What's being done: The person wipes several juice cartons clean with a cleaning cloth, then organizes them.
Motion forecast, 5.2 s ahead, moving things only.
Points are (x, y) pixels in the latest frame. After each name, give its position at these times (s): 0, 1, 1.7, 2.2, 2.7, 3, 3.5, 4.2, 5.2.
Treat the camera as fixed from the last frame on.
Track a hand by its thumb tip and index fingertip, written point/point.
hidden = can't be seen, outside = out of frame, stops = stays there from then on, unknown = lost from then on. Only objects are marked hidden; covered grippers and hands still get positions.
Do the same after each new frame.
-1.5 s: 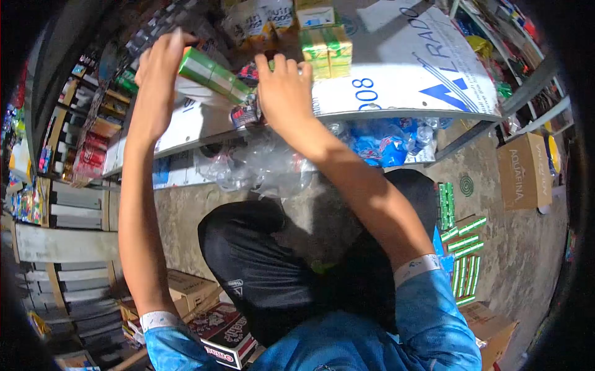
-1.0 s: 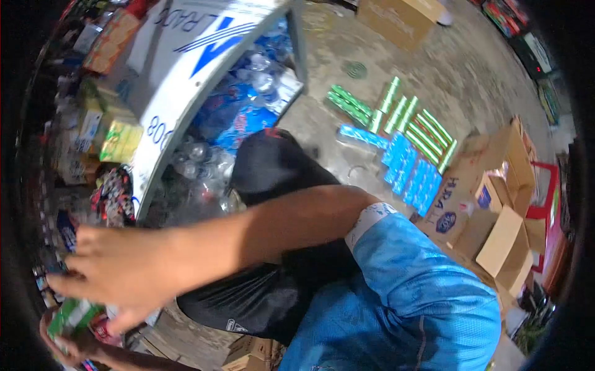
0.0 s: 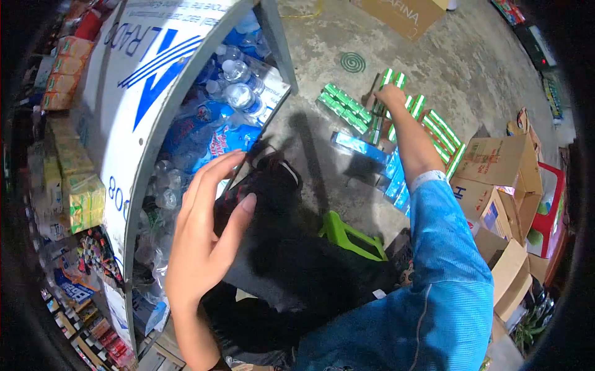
green drink carton multipack: (382, 93) hidden hidden hidden hidden hidden (367, 123) stops
multicolored patterned cleaning cloth: (98, 252) (98, 252) (98, 252) (73, 234) (44, 216) (64, 268) (69, 221) (63, 222) (62, 267)
orange Yomost carton four-pack: (65, 72) (63, 80) (46, 82) (86, 309) (90, 306) (92, 284) (80, 294) (96, 304) (102, 323)
left hand: (246, 204)/(237, 161) (118, 298)/(91, 277) (105, 299)/(91, 285) (95, 340)/(82, 310) (98, 337)/(86, 307) (84, 309)/(78, 293) (62, 304)/(50, 317) (50, 311)/(55, 299) (68, 340)/(67, 325)
right hand: (379, 89)/(388, 81) (58, 83)/(34, 92) unknown

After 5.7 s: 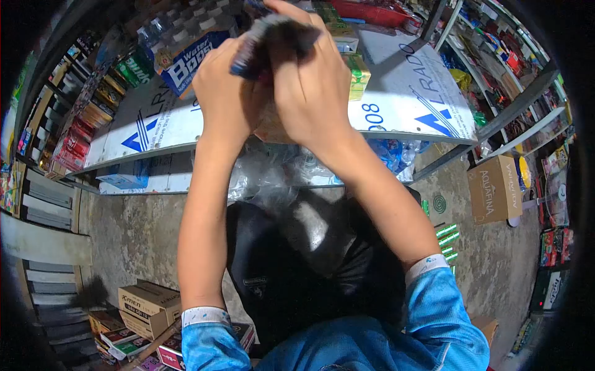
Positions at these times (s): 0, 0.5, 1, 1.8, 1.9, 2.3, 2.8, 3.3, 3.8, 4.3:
multicolored patterned cleaning cloth: (271, 45) (290, 76) (311, 140) (313, 123) (306, 124) (295, 121) (310, 89) (284, 81) (301, 115) (254, 69)
orange Yomost carton four-pack: (270, 116) (271, 119) (268, 100) (277, 95) (274, 95) (261, 94) (285, 95) (262, 96) (246, 81) (232, 71)
left hand: (268, 63)/(264, 41) (266, 37)/(271, 44) (228, 40)/(247, 49) (248, 42)/(255, 50) (243, 45)/(252, 52) (226, 51)/(244, 58) (251, 33)/(254, 44) (307, 28)/(302, 12) (215, 34)/(208, 27) (231, 51)/(230, 16)
right hand: (273, 59)/(281, 16) (280, 80)/(293, 34) (302, 142)/(294, 121) (306, 123)/(289, 99) (304, 123)/(288, 93) (294, 123)/(278, 91) (315, 92)/(303, 95) (314, 72)/(324, 26) (308, 134)/(304, 95) (258, 81)/(252, 28)

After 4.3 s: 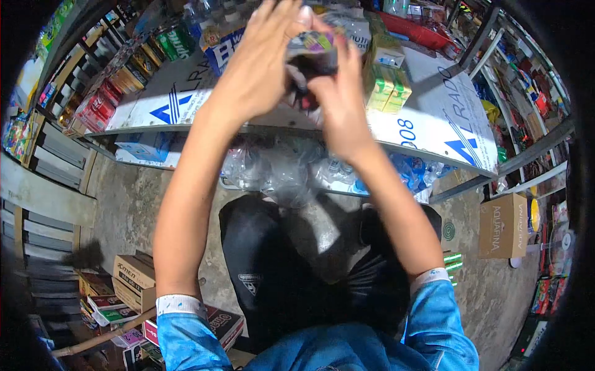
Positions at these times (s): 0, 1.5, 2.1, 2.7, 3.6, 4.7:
multicolored patterned cleaning cloth: (311, 63) (328, 82) (292, 71) (368, 149) (297, 72) (286, 88)
orange Yomost carton four-pack: (290, 60) (341, 74) (339, 88) (316, 84) (276, 76) (210, 119)
left hand: (295, 41)/(296, 7) (339, 48)/(322, 8) (364, 67)/(328, 11) (318, 50)/(305, 17) (280, 49)/(271, 18) (167, 132)/(175, 126)
right hand: (317, 75)/(321, 23) (329, 83)/(320, 75) (322, 88)/(318, 74) (359, 114)/(355, 113) (319, 98)/(322, 54) (295, 102)/(319, 63)

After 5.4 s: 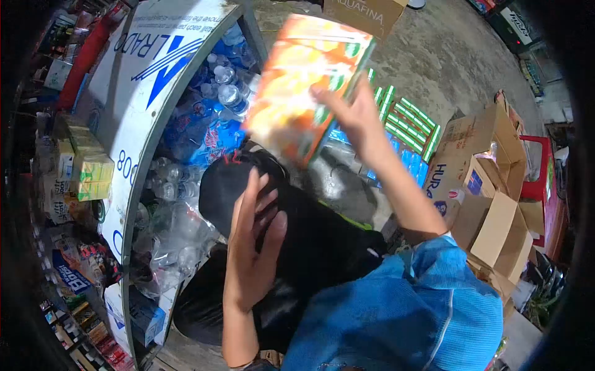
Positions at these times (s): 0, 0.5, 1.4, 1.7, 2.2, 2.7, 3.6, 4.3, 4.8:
multicolored patterned cleaning cloth: (98, 260) (98, 260) (98, 260) (98, 260) (98, 260) (73, 273) (85, 253) (114, 291) (106, 302)
orange Yomost carton four-pack: (307, 88) (356, 71) hidden hidden hidden hidden hidden hidden hidden
single yellow-green Fami carton: (63, 160) (63, 160) (63, 160) (67, 150) (98, 312) (99, 308) (90, 283) (90, 297) (94, 292)
left hand: (277, 218)/(256, 176) (281, 159)/(288, 140) (91, 271)/(88, 256) (87, 300)/(82, 283) (97, 326)/(91, 300) (98, 325)/(92, 307) (93, 288)/(72, 284) (92, 314)/(83, 288) (90, 313)/(79, 284)
right hand: (313, 88)/(331, 66) (344, 66)/(354, 49) (63, 189)/(50, 154) (74, 160)/(56, 141) (95, 309)/(65, 299) (88, 281)/(75, 267) (85, 260)/(77, 245) (130, 294)/(113, 286) (116, 318)/(80, 279)

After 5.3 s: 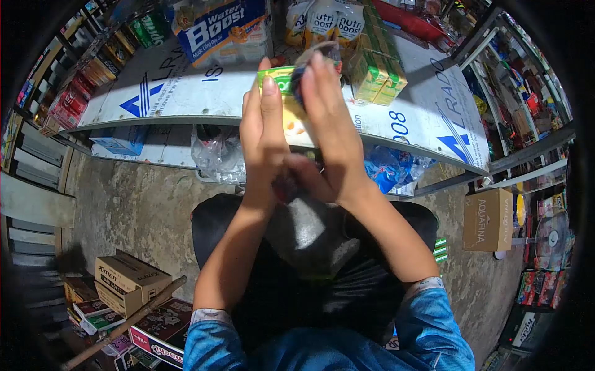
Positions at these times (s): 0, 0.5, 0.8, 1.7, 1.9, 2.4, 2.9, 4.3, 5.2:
multicolored patterned cleaning cloth: (309, 88) (314, 108) (326, 104) (301, 115) (311, 105) (305, 116) (374, 138) (367, 113) (339, 157)
single yellow-green Fami carton: (288, 107) (291, 100) (294, 102) (267, 101) (284, 104) (279, 110) (261, 78) (271, 84) (271, 84)
plastic-wrapped pair of yellow-green Fami cartons: (377, 79) (377, 79) (377, 79) (377, 79) (377, 79) (377, 79) (377, 79) (336, 96) (324, 124)
left hand: (269, 89)/(272, 69) (295, 100)/(279, 60) (320, 119)/(262, 55) (230, 101)/(256, 63) (248, 89)/(284, 66) (243, 77)/(277, 76) (241, 55)/(237, 57) (323, 77)/(347, 72) (344, 129)/(315, 68)
right hand: (287, 145)/(303, 72) (312, 147)/(321, 67) (321, 125)/(316, 62) (318, 122)/(305, 76) (320, 113)/(323, 69) (314, 106)/(312, 69) (414, 80)/(387, 74) (390, 92)/(373, 58) (340, 107)/(329, 71)

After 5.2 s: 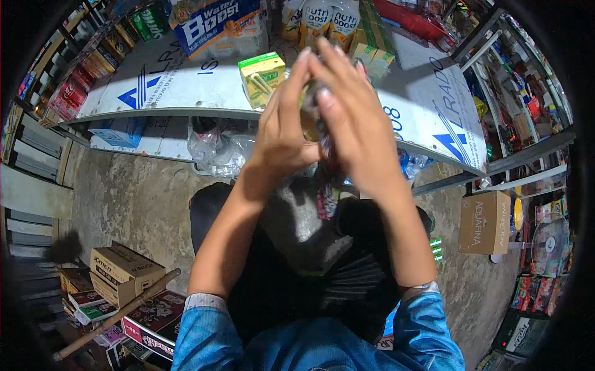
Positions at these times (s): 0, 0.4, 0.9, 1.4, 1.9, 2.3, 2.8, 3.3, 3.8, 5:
multicolored patterned cleaning cloth: (324, 148) (329, 144) (349, 129) (330, 99) (332, 111) (334, 119) (345, 134) (345, 151) (347, 139) (357, 127)
plastic-wrapped pair of yellow-green Fami cartons: (310, 116) (321, 111) (324, 97) (305, 105) (304, 102) (308, 105) (308, 97) (312, 122) (308, 107) (305, 103)
left hand: (331, 121)/(300, 60) (334, 120)/(325, 66) (337, 121)/(343, 80) (319, 128)/(301, 80) (311, 131)/(286, 81) (325, 130)/(298, 77) (326, 121)/(294, 67) (315, 146)/(310, 87) (314, 142)/(289, 89) (276, 86)/(302, 77)
right hand: (324, 97)/(314, 62) (339, 91)/(333, 60) (373, 78)/(354, 74) (340, 73)/(332, 65) (318, 90)/(320, 73) (329, 85)/(331, 77) (341, 84)/(345, 85) (335, 91)/(341, 88) (321, 98)/(328, 91) (359, 88)/(358, 92)

